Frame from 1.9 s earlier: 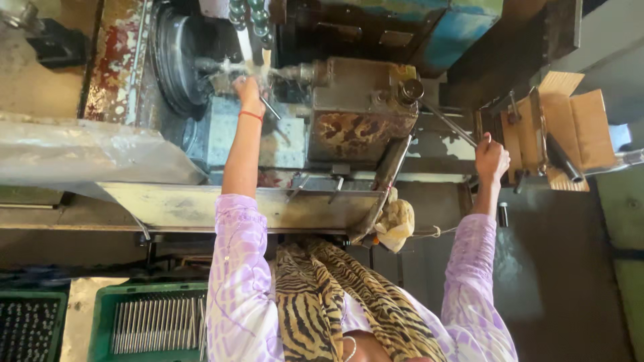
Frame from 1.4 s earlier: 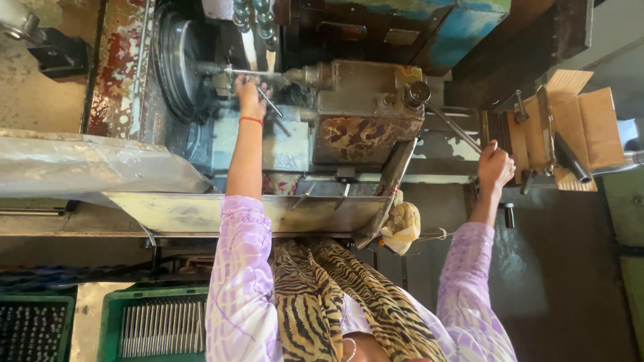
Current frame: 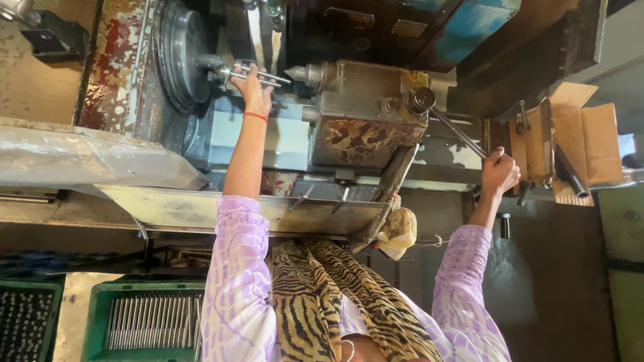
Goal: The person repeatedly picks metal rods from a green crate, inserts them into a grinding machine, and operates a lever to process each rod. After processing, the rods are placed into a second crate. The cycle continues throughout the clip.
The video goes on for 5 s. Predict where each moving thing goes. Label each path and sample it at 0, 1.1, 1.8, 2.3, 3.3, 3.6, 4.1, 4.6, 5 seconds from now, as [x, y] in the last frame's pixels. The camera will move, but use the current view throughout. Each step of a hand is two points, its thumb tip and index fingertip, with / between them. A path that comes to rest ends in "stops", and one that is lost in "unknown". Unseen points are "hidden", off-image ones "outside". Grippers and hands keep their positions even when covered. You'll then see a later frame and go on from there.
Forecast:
long steel tailstock lever: [459, 133] [457, 135] [458, 149] stops
steel rod: [256, 80] [257, 69] [256, 64] [256, 64] hidden hidden hidden hidden hidden
steel rod: [264, 74] [248, 75] [240, 82] [213, 166] [162, 296] [164, 319] [169, 320] [159, 306] [174, 328]
ring-shaped metal clamp with screw: [226, 73] [232, 63] [227, 59] [227, 59] hidden hidden hidden hidden hidden
ring-shaped metal clamp with screw: [240, 66] [224, 75] [219, 76] [216, 155] [157, 280] [166, 302] [165, 312] [146, 307] [155, 293]
small metal snap gauge: [342, 198] [342, 198] [342, 198] [342, 198] [241, 248] [175, 315] [191, 311] [210, 301] [350, 163]
left hand: [253, 54]/[238, 55] [247, 48]/[226, 50] [230, 40]/[225, 54] [238, 158]/[235, 169] [137, 273]/[124, 259] [143, 292]/[142, 287] [141, 304]/[136, 299] [112, 307]/[117, 301] [165, 275]/[168, 281]
right hand: [502, 140]/[496, 155] [497, 143]/[491, 155] [508, 183]/[485, 192] [408, 238]/[403, 239] [258, 218]/[249, 216] [188, 282]/[195, 276] [201, 272]/[216, 271] [233, 260]/[235, 258] [340, 137]/[356, 135]

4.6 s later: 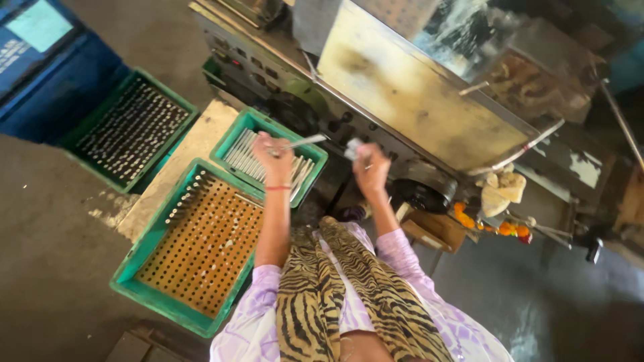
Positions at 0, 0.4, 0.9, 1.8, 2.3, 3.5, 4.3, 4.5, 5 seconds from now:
steel rod: [304, 142] [307, 162] [301, 148] [288, 145] [291, 171] [265, 166] stops
steel rod: hidden hidden hidden hidden hidden [340, 160] [349, 180] [331, 178] [360, 172]
ring-shaped metal clamp with screw: [275, 151] [291, 142] [301, 144] [287, 143] [362, 150] [349, 153] [349, 180] [350, 156] [363, 170]
small metal snap gauge: [354, 150] [509, 107] stops
left hand: [258, 133]/[262, 132] [306, 131]/[304, 138] [314, 133]/[308, 149] [297, 128]/[297, 144] [301, 159]/[299, 157] [348, 164]/[349, 142] [359, 189]/[356, 178] [363, 162]/[358, 159] [381, 177]/[375, 170]
right hand: [359, 148]/[360, 148] [497, 93]/[510, 99] [329, 152]/[327, 152] [309, 144]/[309, 136] [383, 159]/[381, 155] [365, 165]/[365, 159] [373, 177]/[361, 191] [373, 173]/[371, 180] [383, 187]/[387, 183]

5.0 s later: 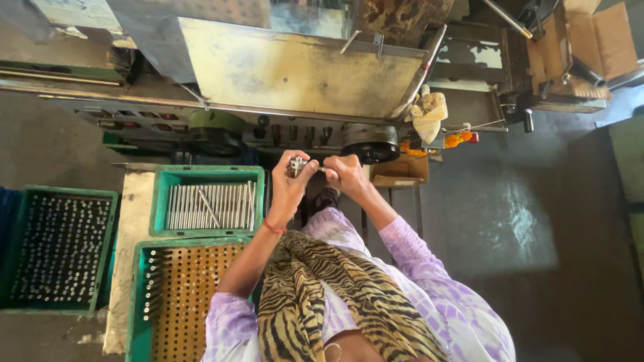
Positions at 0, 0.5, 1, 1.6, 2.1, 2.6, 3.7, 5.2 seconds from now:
long steel tailstock lever: [506, 17] [506, 17] [506, 17] [506, 17] [487, 20] [481, 25] [485, 14] [495, 4]
steel rod: [296, 169] [298, 184] [303, 174] [320, 108] [312, 13] [308, 10] outside outside
ring-shaped metal clamp with screw: [298, 165] [303, 158] [305, 161] [334, 72] outside outside outside outside
left hand: [316, 163]/[308, 160] [317, 158]/[312, 156] [321, 160]/[316, 160] [343, 76]/[341, 75] outside outside outside outside
right hand: [323, 171]/[326, 164] [332, 187]/[332, 185] [337, 184]/[334, 182] [375, 101]/[386, 104] [514, 30]/[519, 45] [516, 44]/[510, 64] [524, 41]/[518, 61] [434, 160]/[429, 164]

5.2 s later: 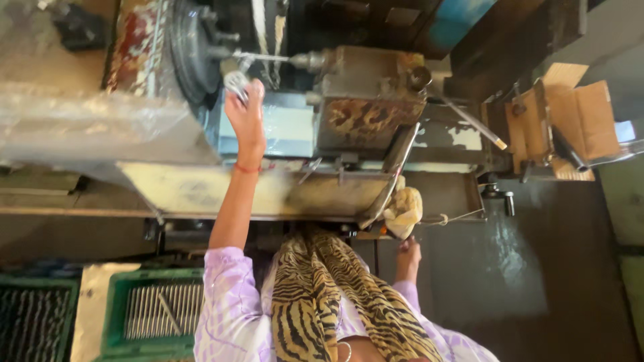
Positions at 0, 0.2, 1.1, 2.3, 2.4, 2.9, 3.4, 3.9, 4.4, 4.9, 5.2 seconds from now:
steel rod: [240, 90] [223, 149] [152, 301] [192, 272] [201, 269] [218, 267] [223, 278] [223, 278] hidden hidden hidden
steel rod: [169, 313] [169, 313] [169, 313] [169, 313] [169, 313] [169, 313] [169, 313] [169, 313] [160, 300] [168, 312] hidden
ring-shaped metal clamp with screw: [236, 80] [225, 140] [162, 287] [169, 253] [177, 240] [300, 250] [293, 253] [289, 253] [292, 259] [291, 261] [278, 266]
left hand: [257, 80]/[250, 88] [243, 141]/[239, 151] [162, 270]/[173, 283] [200, 252]/[202, 256] [211, 256]/[205, 255] [242, 249]/[240, 250] [232, 282]/[195, 259] [225, 280]/[210, 269] [194, 279]/[191, 275] [183, 279]/[179, 271] outside
right hand: [414, 230]/[409, 233] [418, 227]/[410, 228] [183, 257]/[186, 265] [190, 246]/[191, 240] [203, 233]/[201, 228] [321, 249]/[322, 243] [313, 253]/[313, 247] [309, 254]/[308, 247] [312, 260]/[312, 253] [310, 262]/[309, 255] [297, 266]/[296, 259]

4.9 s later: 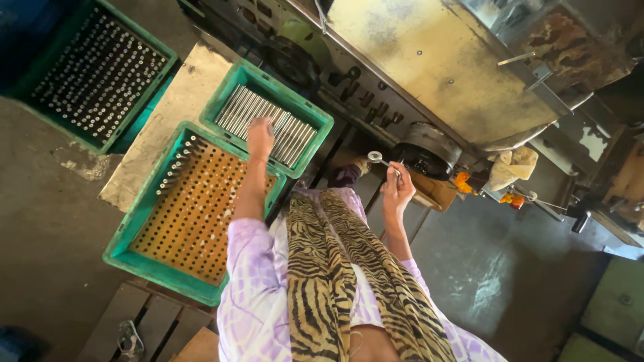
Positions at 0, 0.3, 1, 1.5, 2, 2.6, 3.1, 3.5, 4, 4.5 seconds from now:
steel rod: hidden hidden [161, 193] [239, 178] [330, 146] [330, 159] [360, 150] [353, 160] [387, 149] [449, 85]
ring-shaped metal clamp with screw: [376, 158] [363, 155] [333, 162] [315, 144] [334, 141] [352, 132] [364, 148] [378, 135] [410, 124] [490, 54]
left hand: [274, 117]/[274, 107] [170, 175]/[157, 171] [163, 174]/[159, 182] [239, 151]/[236, 136] [346, 151]/[338, 140] [363, 138]/[358, 134] [378, 152]/[371, 144] [385, 139]/[382, 137] [415, 131]/[409, 127] [492, 64]/[490, 64]
right hand: [390, 169]/[391, 164] [377, 165]/[378, 160] [347, 171]/[348, 164] [335, 151]/[332, 144] [360, 147]/[350, 142] [369, 147]/[373, 146] [386, 165]/[383, 159] [381, 158]/[389, 160] [421, 163]/[421, 165] [500, 102]/[505, 109]

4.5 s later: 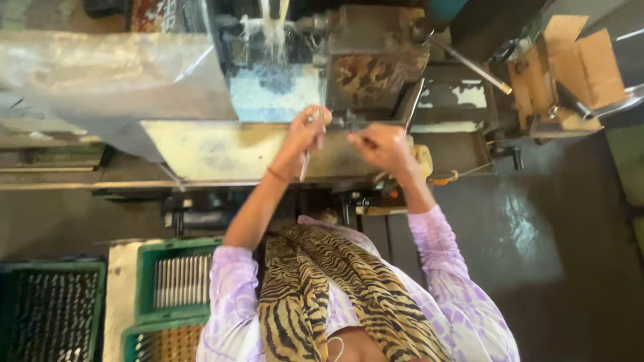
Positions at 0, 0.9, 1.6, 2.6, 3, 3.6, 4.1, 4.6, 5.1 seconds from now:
long steel tailstock lever: [471, 66] [457, 73] [460, 63] [460, 62] [465, 53] [457, 57] [457, 57] [457, 57] hidden
steel rod: [277, 24] [268, 33] [286, 25] [259, 32] [258, 32] [249, 86] [199, 208] [175, 267] [178, 276]
steel rod: [306, 156] [279, 54] [278, 33] [267, 29] [268, 29] [268, 17] hidden hidden hidden
ring-shaped metal clamp with screw: [314, 118] [259, 39] [253, 23] [239, 26] [239, 25] [236, 14] hidden hidden hidden
ring-shaped metal clamp with screw: hidden [242, 33] [261, 21] [232, 38] [232, 38] [248, 84] [203, 204] [185, 254] [190, 259]
left hand: [327, 118]/[326, 116] [264, 22]/[254, 20] [278, 11]/[260, 11] [254, 11]/[237, 19] [253, 11]/[235, 19] [263, 84]/[259, 91] [217, 192]/[211, 202] [187, 235]/[195, 254] [194, 238]/[206, 251]
right hand: [353, 140]/[362, 141] [494, 81]/[491, 96] [503, 71]/[500, 89] [498, 84]/[496, 99] [488, 96]/[495, 87] [425, 184]/[420, 189] [318, 182]/[314, 183] [208, 227]/[213, 237] [202, 236]/[201, 235]

